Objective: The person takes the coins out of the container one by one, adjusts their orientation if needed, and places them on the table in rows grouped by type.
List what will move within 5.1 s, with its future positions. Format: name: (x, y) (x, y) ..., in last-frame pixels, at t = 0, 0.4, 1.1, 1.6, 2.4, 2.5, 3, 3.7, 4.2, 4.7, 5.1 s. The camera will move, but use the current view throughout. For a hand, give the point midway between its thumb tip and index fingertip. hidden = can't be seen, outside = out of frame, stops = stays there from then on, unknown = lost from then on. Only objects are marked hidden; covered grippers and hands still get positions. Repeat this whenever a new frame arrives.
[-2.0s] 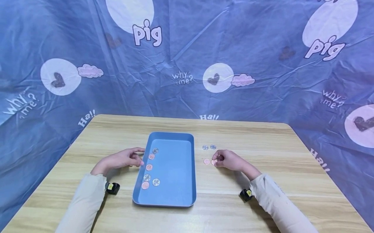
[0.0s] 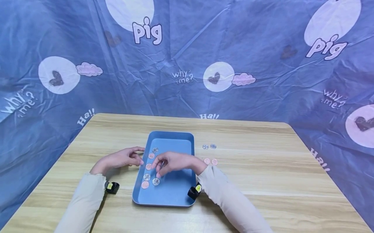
silver coin: (156, 181) (156, 181) (156, 182) (156, 182) (155, 166) (157, 161) (177, 138) (210, 132) (218, 141) (222, 144) (222, 147)
right hand: (157, 175) (158, 182) (158, 185) (158, 185) (158, 168) (159, 163) (181, 139) (215, 133) (223, 142) (227, 146) (227, 149)

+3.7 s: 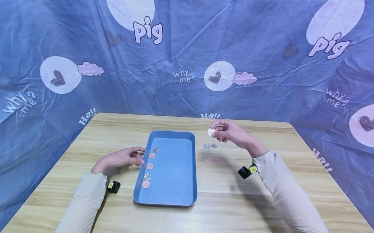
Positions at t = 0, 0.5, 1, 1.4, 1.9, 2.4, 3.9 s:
silver coin: (211, 132) (219, 141) (223, 144) (223, 147) stops
right hand: (216, 133) (224, 141) (228, 146) (228, 148) (227, 149) (227, 149) (225, 135)

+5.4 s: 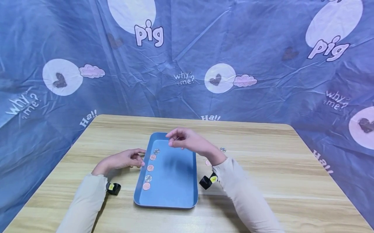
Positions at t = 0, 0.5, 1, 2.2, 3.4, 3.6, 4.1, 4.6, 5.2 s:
silver coin: (148, 179) (148, 179) (148, 179) (148, 178) (150, 178) (151, 177) (150, 178) (149, 173) (162, 161)
right hand: (171, 142) (156, 159) (151, 172) (150, 181) (153, 181) (153, 180) (153, 180) (152, 175) (164, 162)

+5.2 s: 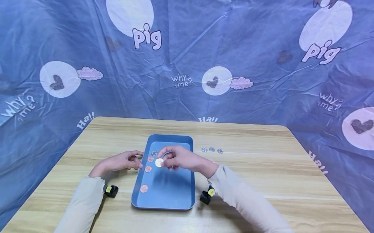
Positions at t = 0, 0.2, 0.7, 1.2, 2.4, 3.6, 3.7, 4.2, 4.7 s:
silver coin: (160, 162) (170, 155) (204, 140) (231, 131) (234, 143) (228, 150) stops
right hand: (162, 164) (173, 156) (208, 141) (235, 133) (238, 145) (234, 151) stops

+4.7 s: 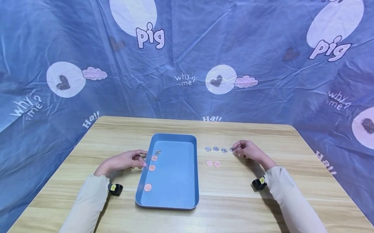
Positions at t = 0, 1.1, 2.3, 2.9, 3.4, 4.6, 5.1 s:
right hand: (238, 151) (223, 143) (160, 170) (151, 178) (152, 182) (150, 189) (150, 190)

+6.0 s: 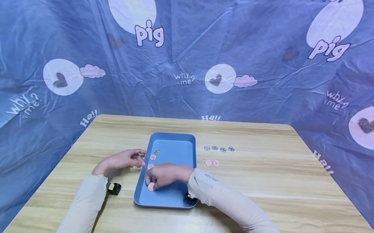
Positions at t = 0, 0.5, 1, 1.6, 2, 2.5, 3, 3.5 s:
copper coin: (151, 186) (150, 181) (160, 166) (194, 152) (213, 152) (224, 158) (225, 162) (226, 163)
right hand: (154, 190) (152, 184) (164, 169) (197, 154) (217, 154) (229, 161) (230, 164) (230, 166)

